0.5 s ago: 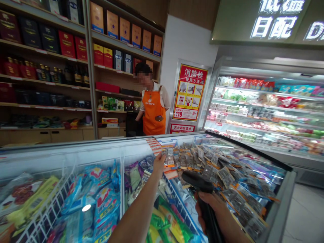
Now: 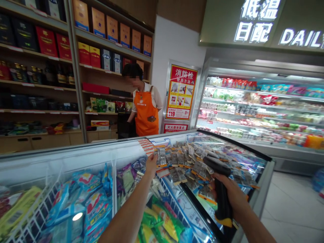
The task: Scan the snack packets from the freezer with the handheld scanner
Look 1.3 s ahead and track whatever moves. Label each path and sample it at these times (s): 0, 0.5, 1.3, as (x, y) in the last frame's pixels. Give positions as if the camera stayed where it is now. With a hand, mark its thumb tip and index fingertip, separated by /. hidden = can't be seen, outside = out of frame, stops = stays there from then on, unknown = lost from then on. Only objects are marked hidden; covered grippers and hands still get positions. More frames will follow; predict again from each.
black and yellow handheld barcode scanner: (221, 188) (241, 183) (240, 180)
right hand: (212, 173)/(212, 181) (234, 169)/(235, 173) (234, 165)/(234, 170)

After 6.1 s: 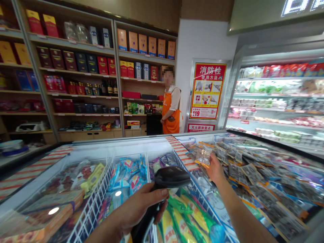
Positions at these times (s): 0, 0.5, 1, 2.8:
black and yellow handheld barcode scanner: (158, 199) (162, 203) (162, 204) (158, 209)

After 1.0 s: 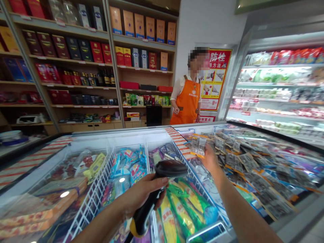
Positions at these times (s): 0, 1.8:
left hand: (169, 179)/(166, 187) (160, 177)/(160, 189)

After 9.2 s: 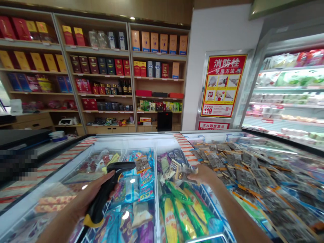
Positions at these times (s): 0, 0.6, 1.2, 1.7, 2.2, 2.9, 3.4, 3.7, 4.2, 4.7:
black and yellow handheld barcode scanner: (107, 189) (154, 188) (162, 198) (160, 201) (156, 186) (222, 166) (197, 176) (196, 178) (188, 172) (195, 168)
clear snack packet with orange edges: hidden (197, 161) (200, 158) (200, 159) (180, 165) (168, 152) (162, 145) (163, 145) (161, 144) (159, 144)
left hand: (119, 174)/(121, 181) (159, 173)/(161, 183) (168, 187)/(168, 202) (168, 190)/(167, 202) (162, 171)/(164, 175) unknown
right hand: (189, 175)/(191, 167) (197, 161)/(196, 160) (203, 160)/(201, 156) (202, 159)/(199, 155) (183, 163)/(181, 162) (218, 156)/(215, 162) (192, 169)/(191, 179) (191, 168)/(190, 176) (183, 164)/(182, 171) (190, 157)/(189, 163)

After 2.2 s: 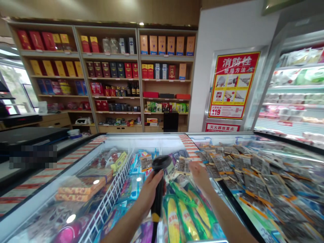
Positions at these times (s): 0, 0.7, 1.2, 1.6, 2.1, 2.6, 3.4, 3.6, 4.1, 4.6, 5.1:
black and yellow handheld barcode scanner: (159, 184) (226, 169) (200, 177) (199, 179) (191, 173) (199, 169) (250, 169) (250, 168) (253, 169) (221, 174) (213, 175)
clear snack packet with orange edges: (183, 165) (172, 152) (167, 145) (168, 145) (165, 144) (164, 144) (131, 155) stops
clear snack packet with orange edges: hidden hidden hidden hidden hidden hidden hidden hidden (213, 163) (187, 145) (184, 143)
right hand: (186, 163)/(185, 163) (222, 158)/(219, 164) (195, 170)/(194, 180) (194, 169)/(193, 177) (186, 164)/(185, 172) (194, 157)/(193, 164) (242, 156)/(242, 160) (244, 155)/(245, 162) (247, 157)/(247, 166) (215, 162)/(215, 171) (209, 166)/(206, 172)

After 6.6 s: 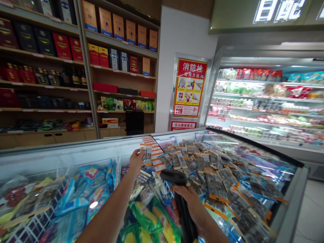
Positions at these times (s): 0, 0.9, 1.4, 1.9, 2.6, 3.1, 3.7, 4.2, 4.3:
right hand: (174, 184)/(170, 191) (177, 185)/(174, 194) (170, 186)/(171, 195) (178, 183)/(176, 190) (174, 187)/(172, 193) (174, 186)/(174, 193) (176, 184)/(176, 194) (175, 187)/(177, 198) (175, 188)/(177, 198)

